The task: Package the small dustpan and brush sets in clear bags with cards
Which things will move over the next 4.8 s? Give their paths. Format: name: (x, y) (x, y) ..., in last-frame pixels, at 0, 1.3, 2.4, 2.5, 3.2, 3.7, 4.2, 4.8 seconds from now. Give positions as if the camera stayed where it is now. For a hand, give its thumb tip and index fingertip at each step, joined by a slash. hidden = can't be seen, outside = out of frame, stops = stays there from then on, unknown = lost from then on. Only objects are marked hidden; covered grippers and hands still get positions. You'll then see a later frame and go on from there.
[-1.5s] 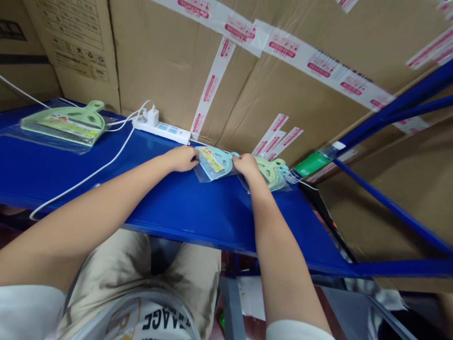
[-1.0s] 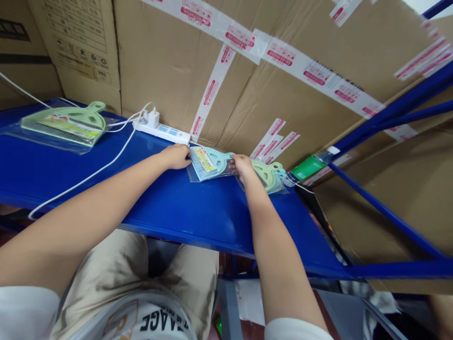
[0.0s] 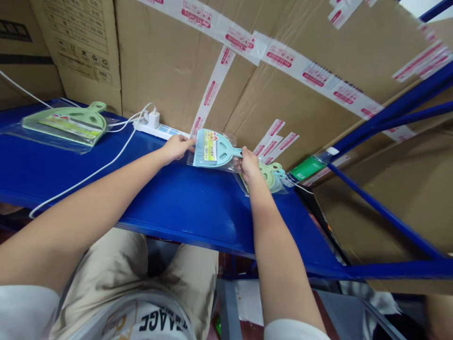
light blue dustpan: (214, 150) (210, 149) (201, 146) (190, 136) (208, 150) (203, 155) (214, 152) (207, 147)
light blue hand brush: (217, 150) (213, 149) (203, 146) (193, 135) (209, 151) (204, 155) (215, 153) (210, 149)
yellow printed card: (210, 146) (206, 146) (197, 142) (186, 132) (200, 148) (194, 152) (178, 149) hidden
clear plastic bag: (214, 152) (214, 152) (228, 156) (230, 159) (224, 170) stops
left hand: (195, 140)/(194, 148) (200, 144)/(199, 151) (192, 144)/(195, 141) (183, 136)/(185, 132) (197, 147)/(201, 146) (200, 153)/(185, 140) (180, 157)/(180, 139) (196, 143)/(199, 145)
right hand: (241, 148)/(240, 152) (237, 144)/(236, 149) (241, 153)/(247, 157) (246, 159)/(251, 160) (226, 144)/(233, 149) (218, 143)/(226, 148) (234, 145)/(240, 147) (229, 148)/(232, 149)

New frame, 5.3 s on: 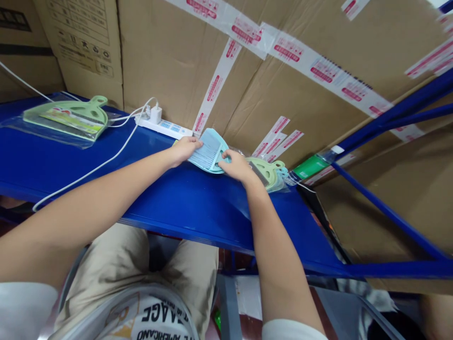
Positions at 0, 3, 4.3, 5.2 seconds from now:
light blue dustpan: (210, 153) (196, 163) stops
light blue hand brush: (214, 155) (218, 160) (219, 160) (233, 133)
right hand: (217, 164)/(221, 161) (158, 233)/(153, 238) (226, 171)/(218, 165) (226, 145)/(230, 142)

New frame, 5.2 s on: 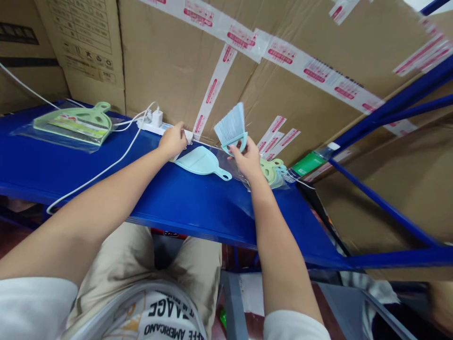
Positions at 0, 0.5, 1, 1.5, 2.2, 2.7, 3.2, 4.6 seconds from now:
light blue hand brush: (232, 133) (224, 141) (211, 151) (205, 152) (202, 157) (204, 151) (200, 162) (200, 161)
left hand: (181, 133)/(187, 131) (186, 129)/(190, 130) (206, 129)/(206, 139) (199, 146)/(200, 139) (195, 150)/(196, 144) (184, 135)/(184, 130) (185, 135)/(186, 134) (189, 140)/(189, 139)
right hand: (226, 145)/(229, 142) (229, 142)/(232, 150) (216, 148)/(222, 157) (212, 163)/(221, 155) (212, 172)/(212, 164) (216, 166)/(215, 159) (218, 173)/(212, 167) (216, 170)/(223, 175)

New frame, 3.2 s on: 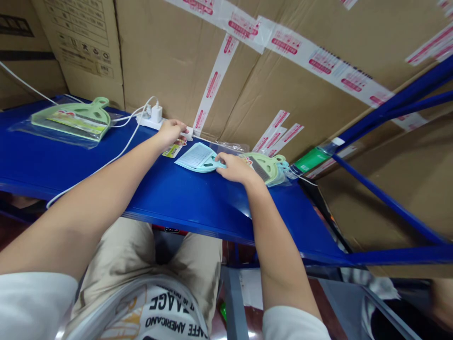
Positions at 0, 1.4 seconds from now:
right hand: (218, 169)/(212, 163) (217, 166)/(223, 171)

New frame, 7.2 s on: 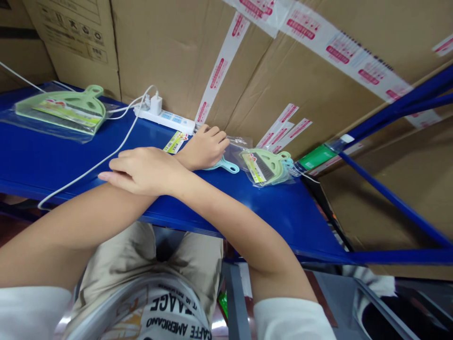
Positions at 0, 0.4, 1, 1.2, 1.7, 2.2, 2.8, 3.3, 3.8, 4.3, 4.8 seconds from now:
yellow printed card: (176, 143) (176, 143) (176, 144) (176, 144) (175, 144) (175, 144) (176, 143) (175, 144) (183, 144) (188, 140) (196, 134)
right hand: (87, 175)/(117, 183) (182, 129)/(187, 144) (214, 151)/(217, 156) (214, 155)/(217, 157) (215, 158)/(219, 158) (215, 160)/(218, 158) (217, 160)/(218, 158) (218, 161)/(217, 158) (218, 161)/(216, 158) (219, 161)/(215, 158) (216, 147)/(218, 155)

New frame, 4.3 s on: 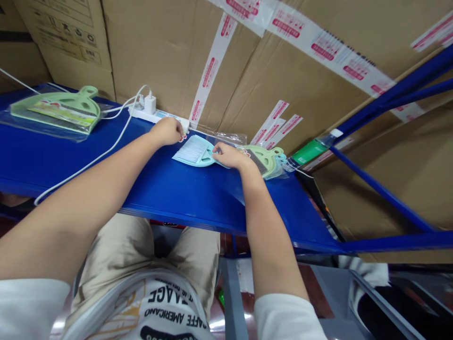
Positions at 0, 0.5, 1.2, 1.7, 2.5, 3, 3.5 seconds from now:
yellow printed card: (182, 138) (189, 131) (200, 143) (206, 138) (206, 138) (209, 139) (213, 135)
left hand: (176, 137)/(182, 138) (185, 127)/(188, 133) (197, 136)/(196, 145) (195, 130)/(195, 140) (195, 134)/(197, 140) (207, 129)/(206, 109) (206, 125)/(196, 137)
right hand: (213, 158)/(210, 155) (210, 144)/(211, 152) (196, 133)/(203, 138) (213, 134)/(215, 135) (212, 134)/(215, 136) (212, 131)/(216, 135) (216, 129)/(219, 133)

